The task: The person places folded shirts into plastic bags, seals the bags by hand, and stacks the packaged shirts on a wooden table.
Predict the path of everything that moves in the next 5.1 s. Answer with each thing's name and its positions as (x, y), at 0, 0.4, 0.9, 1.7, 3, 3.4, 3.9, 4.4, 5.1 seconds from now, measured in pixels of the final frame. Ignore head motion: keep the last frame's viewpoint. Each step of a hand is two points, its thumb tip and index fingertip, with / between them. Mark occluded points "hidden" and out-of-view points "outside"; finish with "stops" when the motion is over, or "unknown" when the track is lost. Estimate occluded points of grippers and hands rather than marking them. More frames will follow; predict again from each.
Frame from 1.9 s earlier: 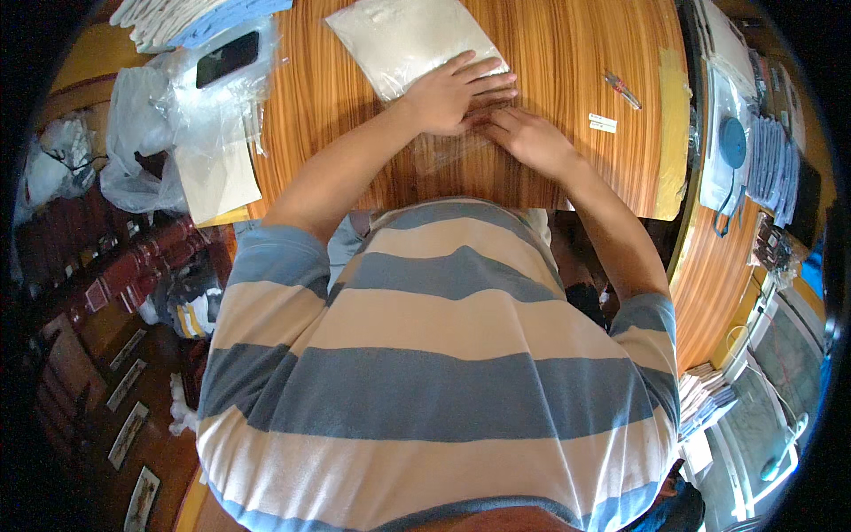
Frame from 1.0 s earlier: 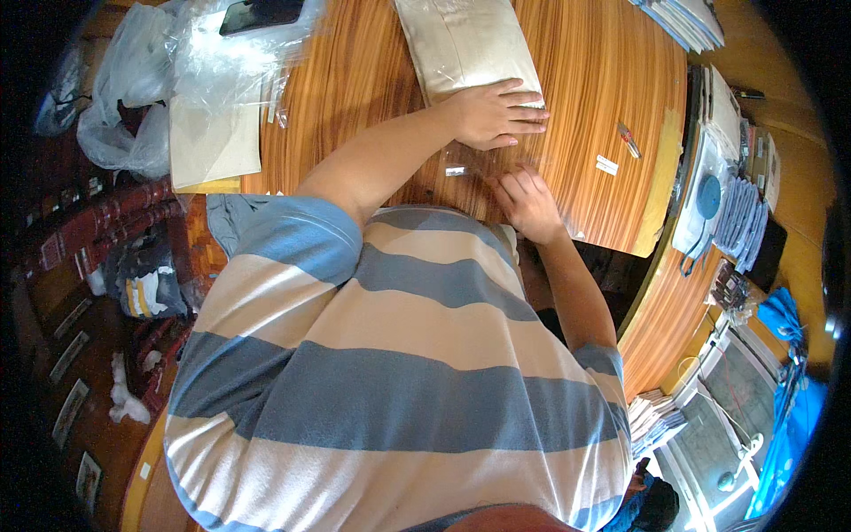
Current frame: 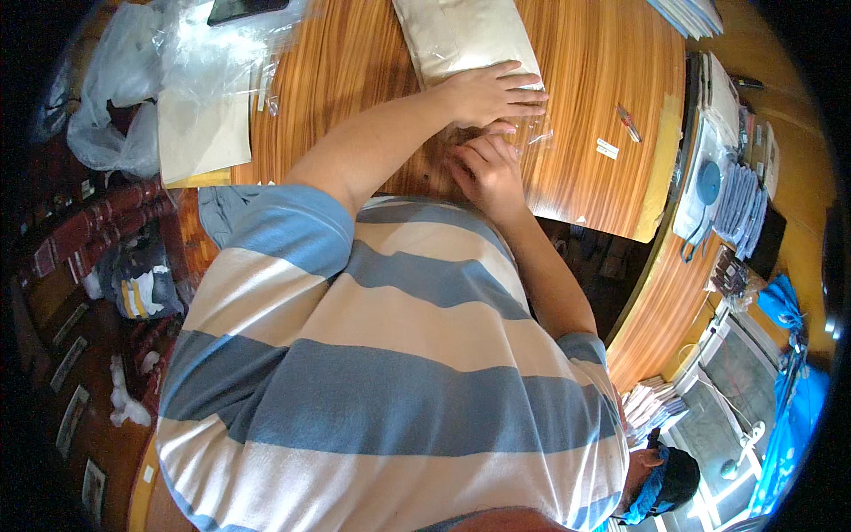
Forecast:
cream folded shirt packaged in clear plastic: (468, 37) (471, 38) (469, 62) (471, 81) (480, 57) (487, 81) stops
left hand: (513, 127)/(540, 110) (512, 128)/(543, 111) (436, 192)/(461, 151) (414, 80)/(418, 86) (477, 99)/(487, 64) (453, 79)/(482, 44) (500, 94)/(505, 54) (497, 98)/(503, 63) (476, 116)/(476, 55)
right hand: (455, 165)/(459, 152) (461, 198)/(449, 180) (524, 204)/(530, 153) (546, 105)/(543, 111) (500, 71)/(515, 43) (500, 108)/(517, 76) (486, 75)/(516, 42) (485, 80)/(513, 49) (540, 86)/(568, 82)

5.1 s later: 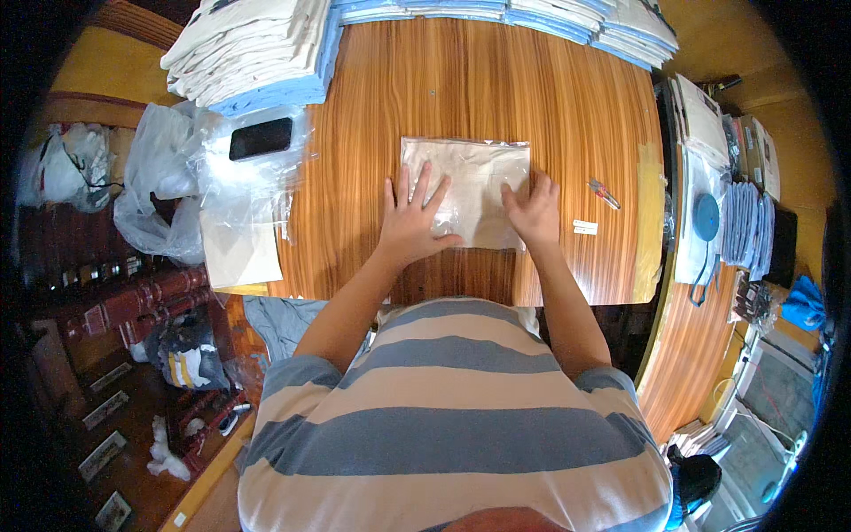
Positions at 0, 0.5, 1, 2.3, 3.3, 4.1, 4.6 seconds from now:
cream folded shirt packaged in clear plastic: (465, 193) (480, 203) (464, 222) (468, 245) (612, 92) (616, 84) (616, 84)
left hand: (457, 227)/(446, 172) (376, 170)/(398, 159) (413, 221)/(414, 212) (424, 273)/(428, 264) (430, 255)/(431, 250) (375, 218)/(384, 213) (301, 22)/outside
right hand: (507, 185)/(536, 170) (530, 237)/(541, 220) (509, 228)/(512, 199) (509, 265)/(514, 257) (648, 110)/(647, 108) outside outside

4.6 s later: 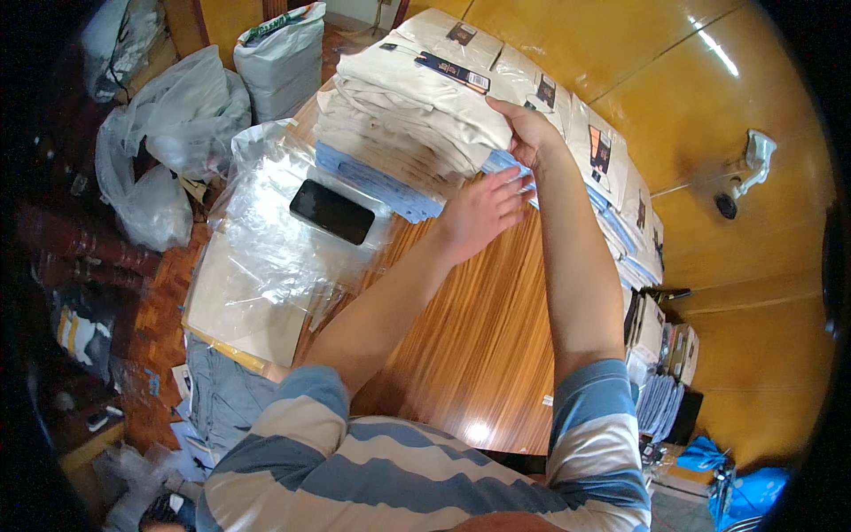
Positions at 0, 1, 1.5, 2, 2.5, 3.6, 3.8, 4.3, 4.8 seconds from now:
cream folded shirt with dark tag: (428, 82) (461, 375) stops
clear plastic bag: hidden hidden hidden (259, 235) (435, 393) (499, 295) (508, 284) (492, 272) (482, 285)
left hand: (490, 167)/(522, 171) (414, 381)/(409, 365) (411, 393)/(407, 381) (292, 374)/(295, 368) (297, 401)/(252, 256) (485, 321)/(479, 311) (471, 310)/(469, 302) (461, 279)/(455, 280) (444, 299)/(436, 294)
right hand: (486, 97)/(482, 108) (492, 374)/(494, 360) (475, 362)/(472, 348) (283, 281)/(273, 276) (516, 347)/(520, 355) (523, 347)/(514, 338) (529, 319)/(523, 320) (516, 311)/(514, 313) (503, 335)/(498, 340)

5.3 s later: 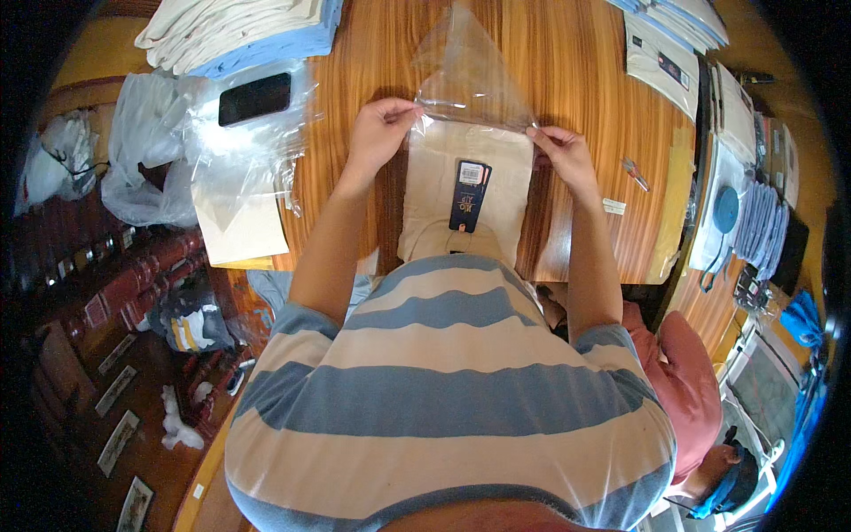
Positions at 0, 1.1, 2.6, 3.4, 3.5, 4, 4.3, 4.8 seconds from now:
clear plastic bag: (468, 77) (502, 104) (495, 70) (468, 77) (467, 89) (459, 94) stops
left hand: (420, 111)/(418, 108) (443, 86)/(456, 87) (453, 85)/(462, 81) (424, 103)/(420, 97) (424, 111)/(423, 108) (406, 120)/(409, 121) (409, 126)/(410, 127) (419, 134)/(418, 130)
right hand: (530, 133)/(532, 134) (547, 108)/(547, 107) (564, 56)/(535, 47) (526, 119)/(533, 120) (528, 131)/(533, 130) (521, 136)/(521, 131) (532, 140)/(528, 138) (526, 124)/(524, 134)

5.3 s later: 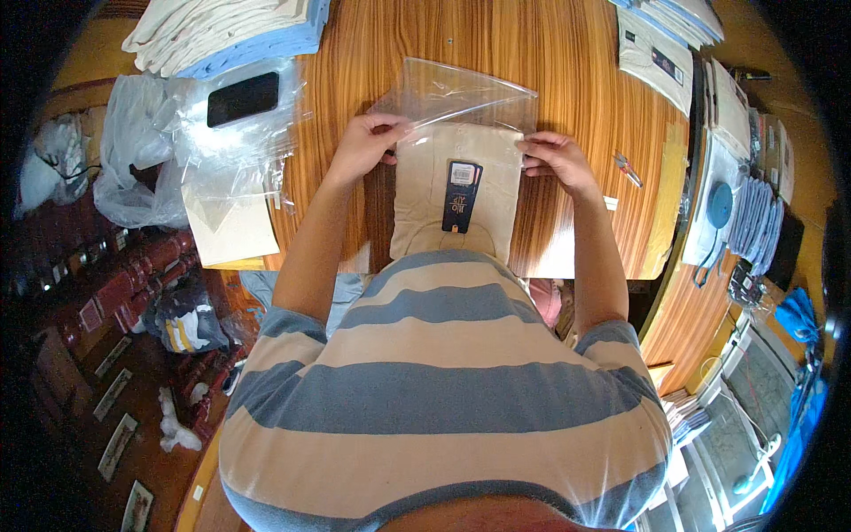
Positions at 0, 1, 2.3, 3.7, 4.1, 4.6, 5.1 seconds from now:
cream folded shirt with dark tag: (457, 196) (457, 196) (457, 196) (464, 211) (469, 179) (462, 165) (484, 208)
clear plastic bag: (463, 98) (444, 105) (452, 134) (464, 197) (466, 166) (460, 151) (481, 195)
left hand: (406, 123)/(409, 125) (382, 129)/(387, 136) (391, 183)/(393, 175) (407, 267)/(396, 249) (438, 229)/(439, 214) (475, 267)/(481, 260) (441, 182)/(439, 140)
right hand: (524, 143)/(521, 143) (505, 131)/(502, 139) (509, 180)/(516, 170) (506, 270)/(510, 264) (523, 233)/(528, 227) (491, 188)/(481, 201) (529, 212)/(528, 223)

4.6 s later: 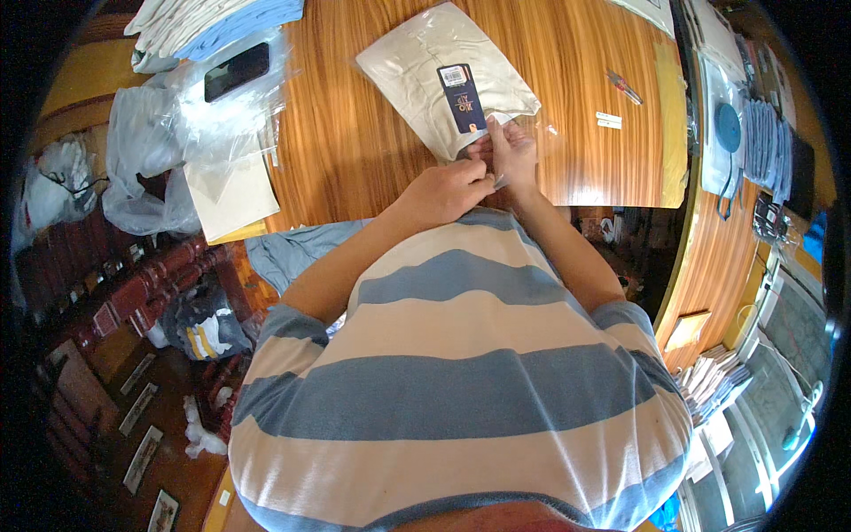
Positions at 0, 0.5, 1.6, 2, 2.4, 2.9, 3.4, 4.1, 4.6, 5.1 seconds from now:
cream folded shirt with dark tag: (449, 82) (479, 124) (492, 132) (490, 132) (489, 131) (490, 138) (469, 121) (455, 139) (398, 111) (421, 67)
clear plastic bag: (449, 82) (479, 124) (492, 132) (490, 132) (489, 132) (490, 138) (469, 121) (456, 132) (412, 114) (428, 75)
left hand: (483, 196)/(488, 188) (434, 113)/(426, 72) (451, 127)/(447, 93) (457, 135)/(447, 88) (464, 137)/(471, 104) (461, 134)/(471, 105) (494, 211)/(510, 159) (369, 73)/(387, 57) (471, 121)/(461, 84) (479, 120)/(494, 86)
right hand: (489, 118)/(481, 134) (532, 139)/(534, 154) (541, 153)/(537, 159) (535, 134)/(529, 142) (519, 137)/(514, 138) (545, 154)/(549, 172) (525, 164)/(515, 180) (526, 120)/(520, 96) (516, 169)/(516, 170) (511, 134)/(514, 116)

